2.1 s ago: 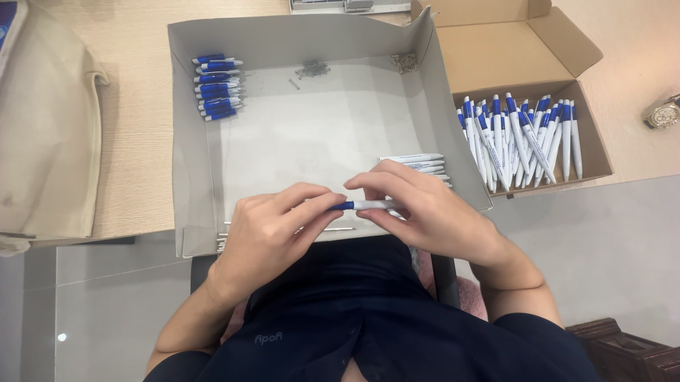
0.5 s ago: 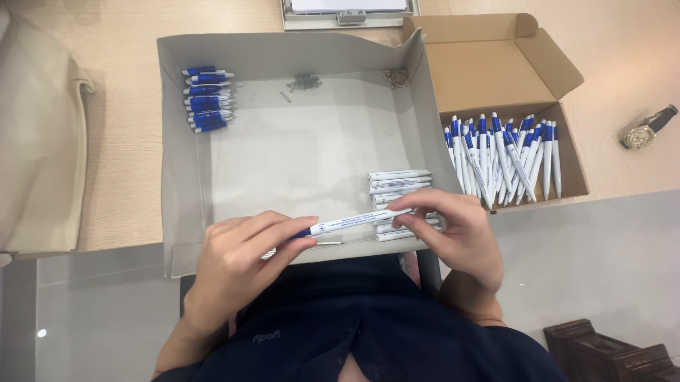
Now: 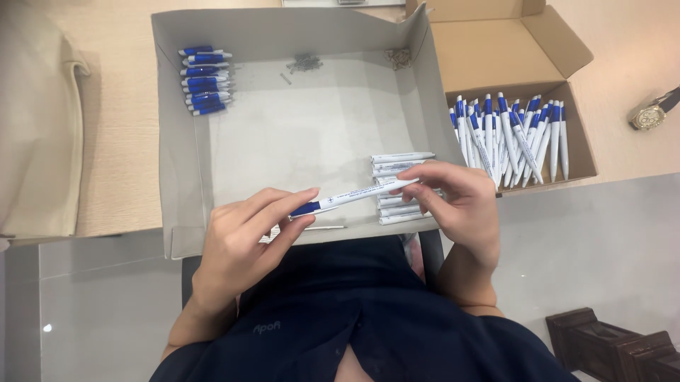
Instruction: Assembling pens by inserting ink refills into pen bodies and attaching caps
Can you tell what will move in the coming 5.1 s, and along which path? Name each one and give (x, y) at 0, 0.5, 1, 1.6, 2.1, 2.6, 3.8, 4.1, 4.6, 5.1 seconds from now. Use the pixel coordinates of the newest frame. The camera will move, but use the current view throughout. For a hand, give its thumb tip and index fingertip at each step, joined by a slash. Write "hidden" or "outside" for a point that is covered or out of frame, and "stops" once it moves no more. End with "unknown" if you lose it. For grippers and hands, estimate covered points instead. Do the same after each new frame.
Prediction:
left hand: (311, 214)/(315, 195) (310, 213)/(318, 204) (311, 211)/(320, 203) (309, 209)/(315, 197) (309, 212)/(314, 202) (310, 211)/(318, 201) outside/(386, 380) outside (301, 212)/(299, 174) (302, 214)/(308, 197)
right hand: (407, 184)/(404, 177) (404, 187)/(397, 186) (408, 179)/(407, 206) (397, 189)/(393, 169) (402, 183)/(395, 179) (402, 182)/(392, 185) (417, 174)/(410, 197) (419, 175)/(412, 196) (409, 179)/(401, 191) (401, 181)/(397, 174)

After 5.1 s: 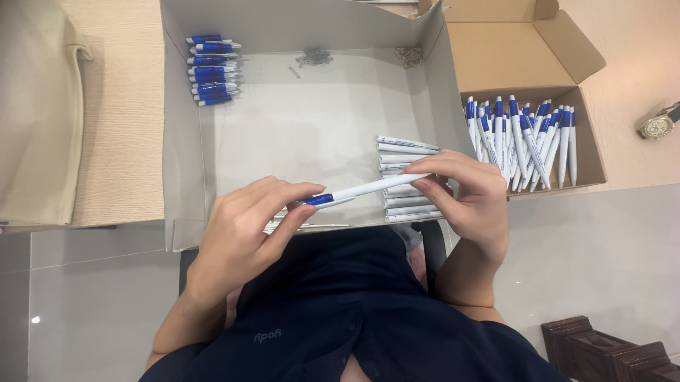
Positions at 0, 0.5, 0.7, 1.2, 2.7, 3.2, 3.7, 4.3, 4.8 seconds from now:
white pen with blue cap: (364, 189) (365, 188) (365, 189) (364, 192) (364, 209) (369, 217) (361, 207) stops
left hand: (313, 207)/(320, 189) (318, 206)/(319, 190) (318, 208)/(318, 192) (317, 207)/(317, 193) (323, 224)/(319, 209) (329, 230)/(327, 219) (313, 217)/(307, 216) (315, 213)/(312, 215) (320, 218)/(317, 211)
right hand: (414, 177)/(410, 170) (414, 177)/(411, 170) (413, 178)/(409, 170) (412, 184)/(408, 178) (418, 192)/(413, 222) (432, 190)/(441, 238) (415, 207)/(413, 192) (413, 194)/(407, 188) (411, 194)/(405, 190)

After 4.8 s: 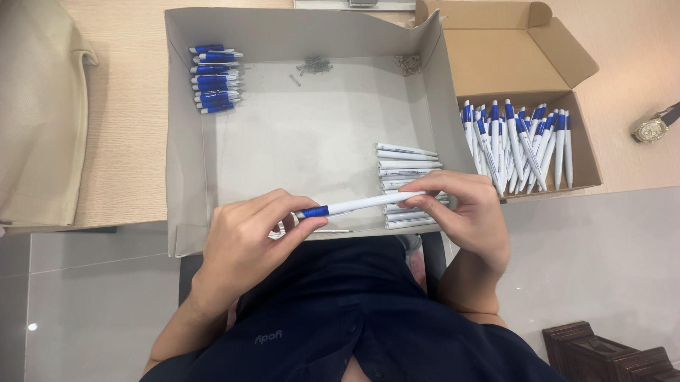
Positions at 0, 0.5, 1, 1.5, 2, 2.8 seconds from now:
white pen with blue cap: (360, 204) (359, 204) (288, 221) (226, 125) (283, 122) (352, 161)
left hand: (318, 218)/(316, 211) (317, 219)/(318, 209) (291, 226)/(276, 200) (223, 84)/(229, 62) (294, 96)/(269, 57) (340, 163)/(302, 150)
right hand: (409, 196)/(402, 191) (409, 195)/(401, 195) (404, 193)/(395, 191) (405, 191)/(397, 192) (405, 190)/(397, 192) (392, 179)/(381, 160)

